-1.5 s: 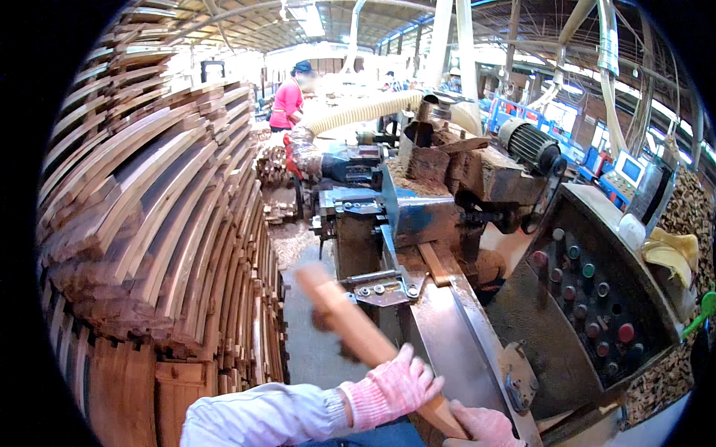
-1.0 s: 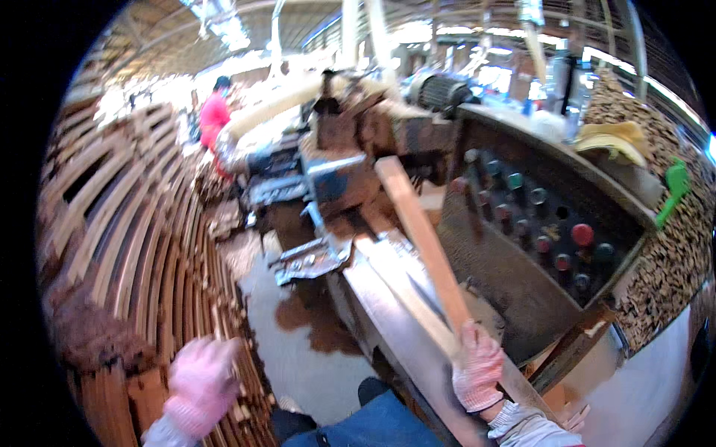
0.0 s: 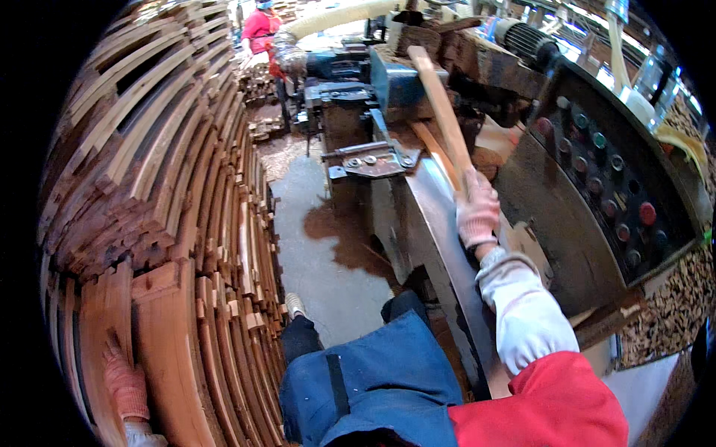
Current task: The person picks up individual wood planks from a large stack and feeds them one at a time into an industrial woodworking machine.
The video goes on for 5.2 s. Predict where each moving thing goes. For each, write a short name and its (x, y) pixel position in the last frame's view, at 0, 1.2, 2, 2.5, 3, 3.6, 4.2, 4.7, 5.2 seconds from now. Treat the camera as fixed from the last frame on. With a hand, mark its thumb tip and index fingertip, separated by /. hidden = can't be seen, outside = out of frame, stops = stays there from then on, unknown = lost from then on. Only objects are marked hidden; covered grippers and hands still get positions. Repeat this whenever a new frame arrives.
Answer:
curved wooden plank: (444, 117) (425, 160) hidden hidden hidden hidden hidden hidden hidden
curved wooden plank: hidden (308, 255) (447, 157) (430, 134) hidden hidden hidden hidden hidden
curved wooden plank: (121, 335) (318, 236) (455, 108) (489, 244) (442, 153) (441, 134) hidden hidden hidden
curved wooden plank: hidden hidden hidden hidden (170, 361) (497, 275) (444, 155) (427, 129) hidden
curved wooden plank: hidden hidden (116, 346) (109, 353) (163, 363) (500, 269) (440, 120) (477, 215) (443, 169)
curved wooden plank: hidden hidden hidden hidden hidden hidden (110, 344) (107, 354) (183, 329)
left hand: (133, 370)/(104, 330) (398, 285)/(412, 267) (125, 370)/(99, 341) (115, 382)/(95, 345) (171, 372)/(168, 332) (324, 251)/(347, 213) (128, 375)/(100, 344) (116, 384)/(94, 353) (226, 322)/(237, 288)
right hand: (460, 199)/(472, 173) (439, 344)/(436, 277) (457, 194)/(474, 166) (501, 331)/(502, 306) (441, 203)/(436, 185) (501, 362)/(519, 326) (457, 210)/(470, 182) (498, 294)/(493, 274) (402, 246)/(401, 204)

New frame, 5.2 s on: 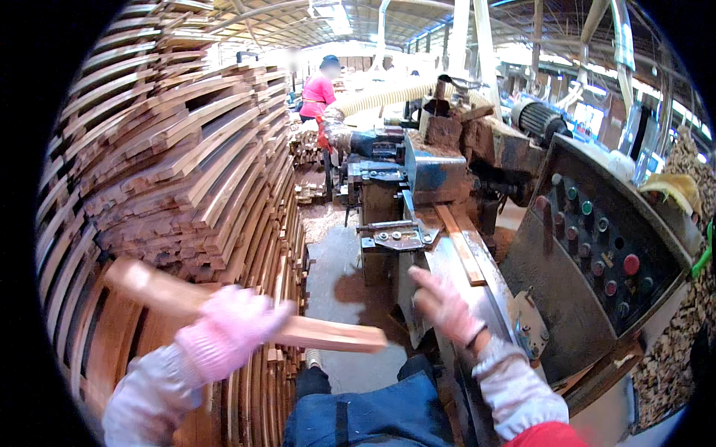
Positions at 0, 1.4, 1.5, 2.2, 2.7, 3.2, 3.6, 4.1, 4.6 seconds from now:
curved wooden plank: (241, 321) (442, 207) (442, 207) hidden hidden hidden hidden hidden hidden
curved wooden plank: (243, 312) (481, 307) (475, 292) (449, 237) hidden hidden hidden hidden hidden
curved wooden plank: hidden hidden hidden (283, 296) (482, 320) (460, 231) (448, 215) hidden hidden
curved wooden plank: hidden (116, 326) (120, 334) (282, 289) (493, 320) (473, 201) (473, 304) (460, 232) (434, 222)
curved wooden plank: hidden hidden hidden hidden hidden hidden hidden (169, 344) (448, 305)
curved wooden plank: hidden hidden hidden hidden hidden (116, 323) (115, 324) (167, 328) (446, 297)
left hand: (265, 330)/(281, 307) (115, 347)/(105, 319) (124, 348)/(114, 321) (346, 327)/(357, 309) (260, 287)/(273, 255) (123, 345)/(109, 313) (114, 339)/(106, 318) (159, 339)/(164, 313) (374, 305)/(397, 280)
right hand: (420, 305)/(423, 271) (498, 388)/(505, 361) (499, 367)/(498, 348) (401, 359)/(404, 307) (498, 402)/(522, 367) (476, 275)/(494, 250) (496, 390)/(503, 361) (465, 276)/(463, 259) (476, 401)/(496, 362)

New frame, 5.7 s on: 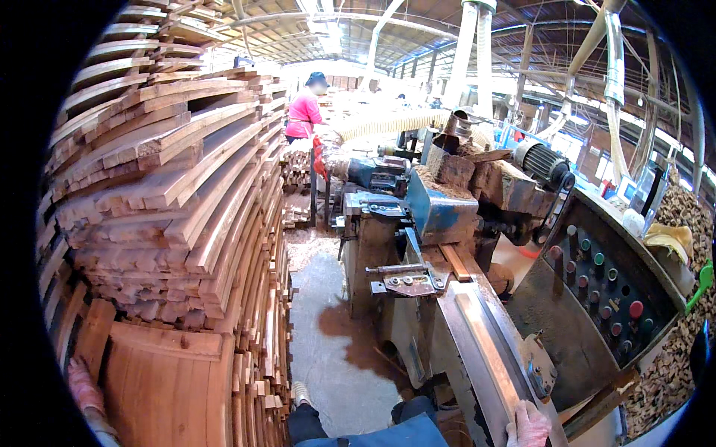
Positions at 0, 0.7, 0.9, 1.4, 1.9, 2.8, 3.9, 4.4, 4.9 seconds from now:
curved wooden plank: (491, 352) (496, 308) (496, 308) hidden hidden hidden hidden hidden hidden
curved wooden plank: hidden (255, 388) (416, 351) (483, 316) (455, 265) hidden hidden hidden hidden
curved wooden plank: (89, 355) (259, 401) (427, 349) (527, 275) (483, 304) (468, 294) hidden hidden hidden
curved wooden plank: hidden hidden hidden hidden hidden (228, 385) (463, 279) (447, 255) hidden
curved wooden plank: hidden hidden hidden (86, 363) (78, 350) (237, 403) (486, 239) (487, 334) (488, 294)
curved wooden plank: hidden hidden hidden hidden hidden hidden (79, 371) (86, 362) (208, 417)
left hand: (87, 379)/(76, 363) (294, 399)/(300, 379) (409, 370)/(431, 347) (127, 359)/(112, 326) (78, 359)/(68, 341) (282, 397)/(281, 383) (82, 375)/(72, 356) (83, 372)/(74, 358) (219, 409)/(222, 391)
right hand: (507, 422)/(522, 395) (412, 394)/(408, 350) (462, 436)/(476, 394) (507, 361)/(533, 336) (491, 385)/(506, 357) (408, 385)/(406, 344) (496, 302)/(507, 284) (512, 409)/(512, 391) (433, 347)/(432, 318)

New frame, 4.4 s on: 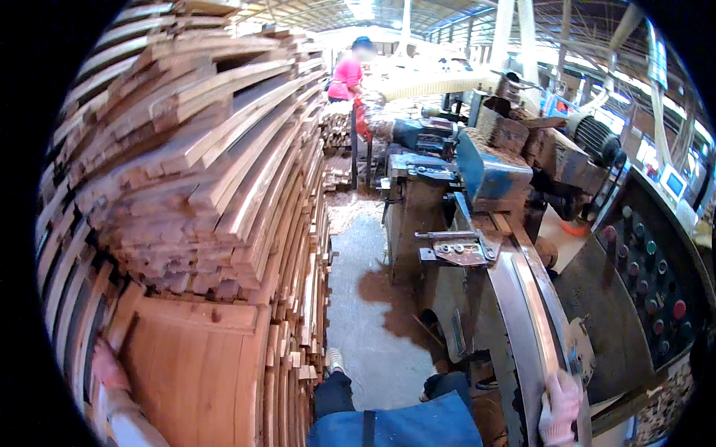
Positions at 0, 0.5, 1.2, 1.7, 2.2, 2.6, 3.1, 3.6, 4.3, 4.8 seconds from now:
curved wooden plank: (539, 315) (558, 275) (558, 275) hidden hidden hidden hidden hidden hidden hidden
curved wooden plank: hidden (233, 394) (539, 330) (517, 240) hidden hidden hidden hidden hidden hidden
curved wooden plank: (112, 341) (239, 410) (567, 320) (534, 217) (534, 297) (514, 254) (533, 251) hidden hidden hidden
curved wooden plank: hidden hidden hidden hidden (183, 435) (278, 359) (540, 366) (534, 257) (517, 225) hidden
curved wooden plank: hidden hidden hidden (125, 440) (179, 436) (271, 371) (542, 360) (545, 206) (549, 310) (547, 275)
curved wooden plank: hidden hidden hidden hidden hidden hidden hidden hidden (181, 314) (371, 367)
left hand: (109, 351)/(100, 338) (251, 390)/(255, 372) (210, 337)/(216, 304) outside/(129, 441) (165, 443)/(157, 426) (269, 363)/(265, 358) (374, 328)/(390, 312) (160, 311)/(152, 292) (168, 327)/(162, 311) (334, 364)/(340, 344)
right hand: (548, 397)/(551, 378) (482, 324)/(484, 293) (546, 400)/(572, 366) (524, 286)/(546, 260) (546, 358)/(552, 336) (499, 297)/(497, 275) (541, 446)/(567, 412) (531, 289)/(553, 268) (547, 384)/(551, 365) (490, 379)/(495, 326)

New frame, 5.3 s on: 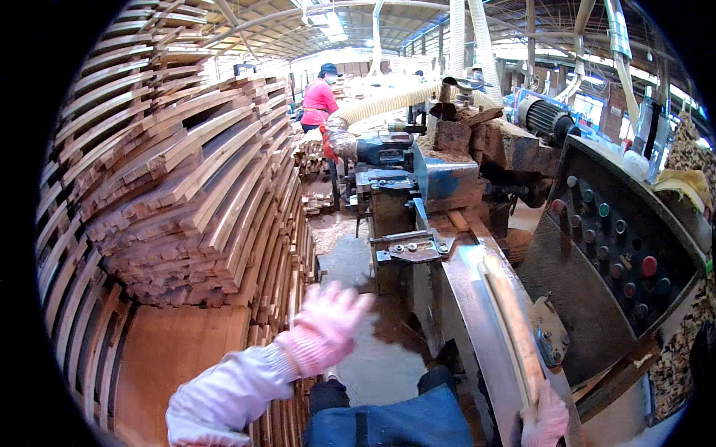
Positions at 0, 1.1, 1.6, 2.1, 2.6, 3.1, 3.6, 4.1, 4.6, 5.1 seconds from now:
curved wooden plank: (506, 333) (451, 216) hidden hidden hidden hidden hidden hidden hidden hidden
curved wooden plank: (517, 326) (491, 289) (469, 249) (469, 249) hidden hidden hidden hidden hidden hidden
curved wooden plank: hidden hidden (301, 353) (508, 326) (475, 240) (460, 219) hidden hidden hidden hidden
curved wooden plank: hidden (227, 373) (304, 346) (517, 322) (482, 186) (498, 291) (480, 246) (464, 230) hidden hidden
curved wooden plank: hidden hidden hidden hidden hidden hidden (290, 355) (499, 335) (470, 242) (455, 226)
curved wooden plank: hidden hidden hidden hidden (216, 364) (211, 368) (295, 349) (507, 331) (480, 196) (490, 322)
left hand: (352, 337)/(364, 298) (229, 405)/(214, 368) (359, 369)/(382, 357) (349, 334)/(368, 293) (238, 404)/(205, 355) (218, 402)/(198, 353) (312, 367)/(344, 350) (410, 320)/(437, 298) (210, 402)/(187, 360) (207, 405)/(187, 367)
right hand: (525, 414)/(546, 382) (510, 364)/(514, 342) (439, 342)/(434, 298) (521, 413)/(542, 378) (485, 271)/(504, 245) (520, 368)/(516, 347) (473, 290)/(476, 268) (519, 424)/(536, 387) (487, 273)/(502, 246) (522, 405)/(525, 377)

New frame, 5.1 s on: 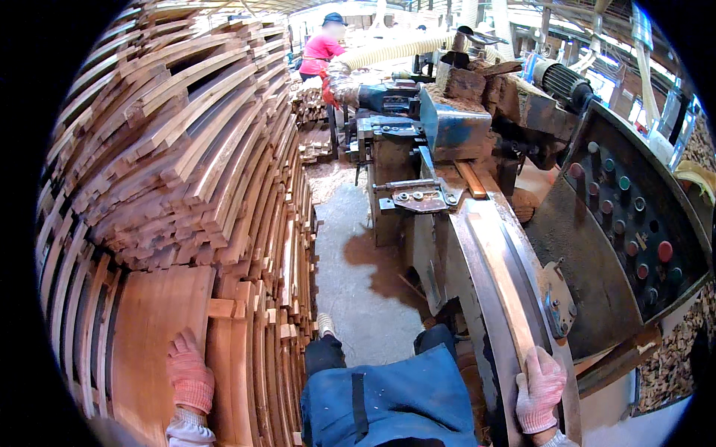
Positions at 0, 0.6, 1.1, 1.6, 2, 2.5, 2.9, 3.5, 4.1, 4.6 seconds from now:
curved wooden plank: (507, 285) (475, 206) (447, 189) hidden hidden hidden hidden hidden hidden hidden
curved wooden plank: hidden (264, 329) (502, 312) (488, 201) hidden hidden hidden hidden hidden hidden
curved wooden plank: (196, 341) (253, 332) (511, 309) (515, 144) (485, 224) (493, 209) (493, 204) (493, 204) hidden hidden
curved wooden plank: hidden hidden hidden hidden hidden hidden (321, 315) (499, 261) hidden hidden
curved wooden plank: hidden hidden hidden (180, 334) (167, 342) (225, 332) (326, 306) (523, 238) (480, 206) (488, 214)
left hand: (203, 369)/(181, 330) (299, 337)/(314, 313) (423, 298)/(432, 288) (197, 354)/(176, 310) (185, 369)/(162, 332) (199, 363)/(184, 320) (339, 319)/(374, 295) (285, 308)/(291, 272) (181, 373)/(151, 338) (168, 395)/(154, 350)
right hand: (525, 376)/(532, 347) (475, 245)/(473, 224) (525, 391)/(544, 354) (503, 231)/(523, 204) (499, 318)/(514, 288) (502, 277)/(496, 261) (431, 300)/(430, 258) (519, 338)/(543, 306) (500, 296)/(512, 267) (511, 278)/(504, 257)

